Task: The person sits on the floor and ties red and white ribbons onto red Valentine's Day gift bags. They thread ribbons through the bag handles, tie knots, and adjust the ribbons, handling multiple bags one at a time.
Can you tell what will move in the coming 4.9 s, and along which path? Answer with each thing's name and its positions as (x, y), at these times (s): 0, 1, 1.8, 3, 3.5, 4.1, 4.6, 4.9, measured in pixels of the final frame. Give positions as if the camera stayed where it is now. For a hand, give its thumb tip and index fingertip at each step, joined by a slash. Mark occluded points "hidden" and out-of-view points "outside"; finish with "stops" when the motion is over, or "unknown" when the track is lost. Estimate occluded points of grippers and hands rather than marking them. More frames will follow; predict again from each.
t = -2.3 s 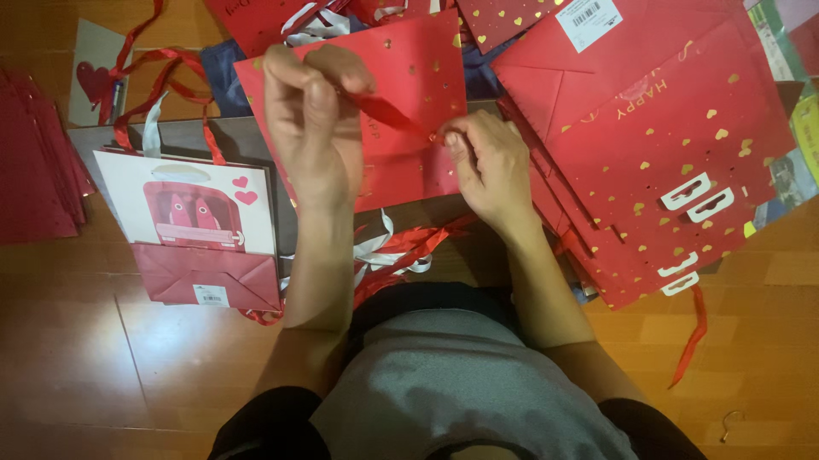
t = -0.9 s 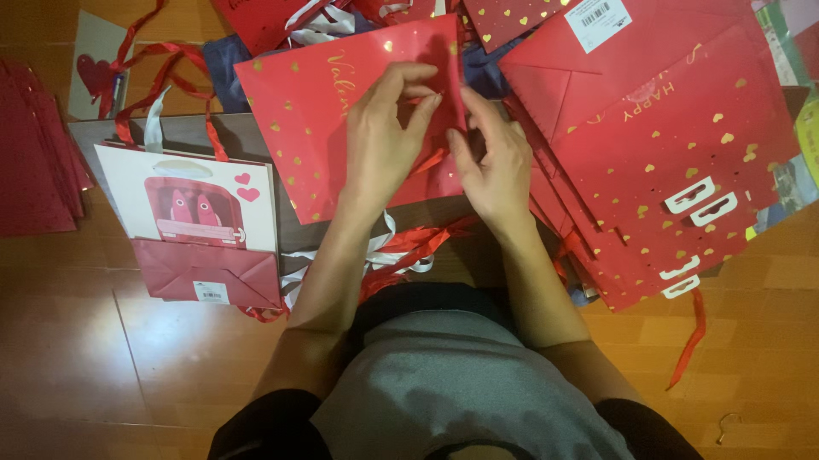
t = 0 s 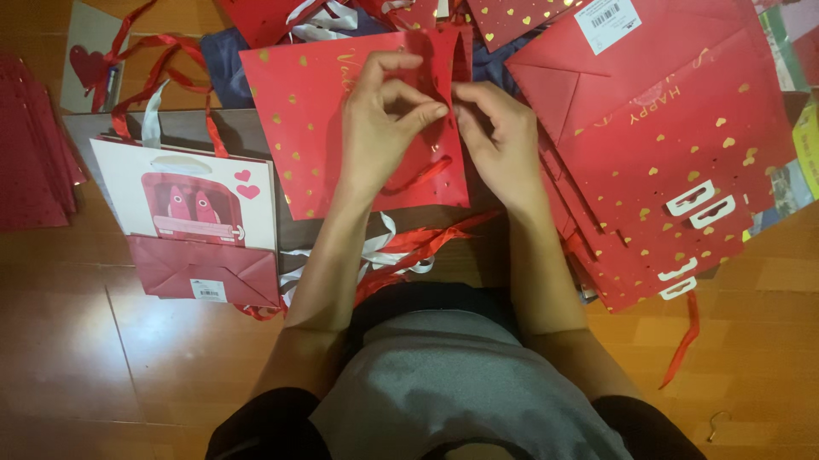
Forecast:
red gift bag with gold hearts: (356, 124) (367, 121) (372, 124) (441, 108) (333, 140) (361, 99) (365, 84) (362, 81)
red ribbon handle: (421, 176) (428, 165) (528, 103) hidden hidden hidden hidden hidden
left hand: (443, 108)/(414, 64) (408, 74)/(432, 74) (489, 148)/(437, 68) (485, 233)/(504, 226) (456, 337)/(455, 338) (468, 175)/(422, 89) (462, 150)/(418, 68) (447, 154)/(424, 74)
right hand: (462, 109)/(456, 89) (460, 100)/(456, 91) (583, 97)/(585, 84) (512, 150)/(520, 124) (473, 194)/(466, 179) (409, 181)/(411, 123) (444, 194)/(441, 176) (426, 242)/(424, 216)

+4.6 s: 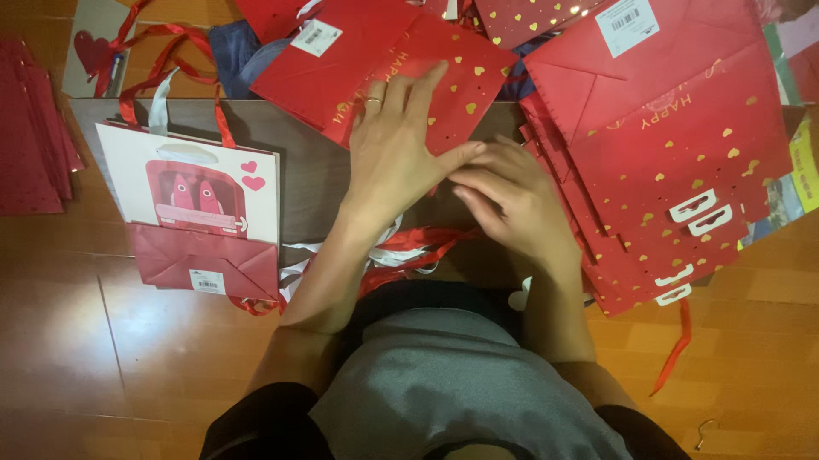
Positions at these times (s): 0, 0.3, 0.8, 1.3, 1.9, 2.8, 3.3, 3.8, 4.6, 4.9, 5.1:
red satin ribbon: hidden hidden hidden hidden (414, 274) (467, 156) (466, 138) (472, 140) (487, 121) (477, 126) (484, 126)
white satin ribbon: hidden hidden hidden hidden (393, 259) (442, 200) (429, 204) (440, 201) (444, 208) stops
left hand: (475, 150)/(437, 65) (458, 153)/(442, 71) (456, 150)/(444, 86) (457, 151)/(445, 86) (461, 151)/(450, 87) (451, 154)/(452, 90) (457, 150)/(453, 131) (465, 158)/(456, 153) (462, 151)/(457, 106) (455, 157)/(455, 102) (453, 161)/(456, 102)
right hand: (455, 191)/(453, 173) (433, 238)/(432, 213) (429, 260)/(429, 240) (461, 202)/(468, 194) (423, 267)/(422, 260) (471, 165)/(469, 139) (466, 160)/(465, 127) (494, 141)/(484, 118) (492, 133)/(493, 105) (484, 136)/(481, 118) (488, 134)/(486, 120)

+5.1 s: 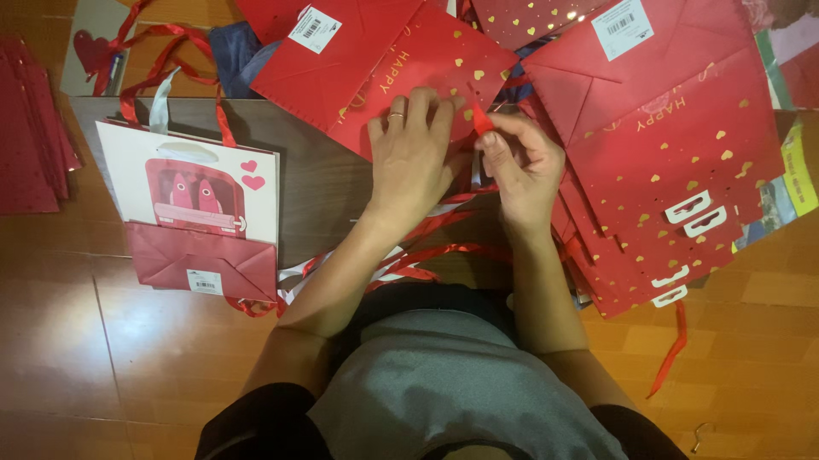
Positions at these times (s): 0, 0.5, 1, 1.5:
red satin ribbon: (482, 125) (469, 131) (459, 133) (468, 134)
left hand: (452, 160)/(455, 102) (456, 155)/(452, 106) (450, 155)/(446, 121) (430, 124)/(426, 123)
right hand: (487, 134)/(484, 120) (478, 134)/(477, 124) (470, 138)/(471, 132) (496, 119)/(487, 100)

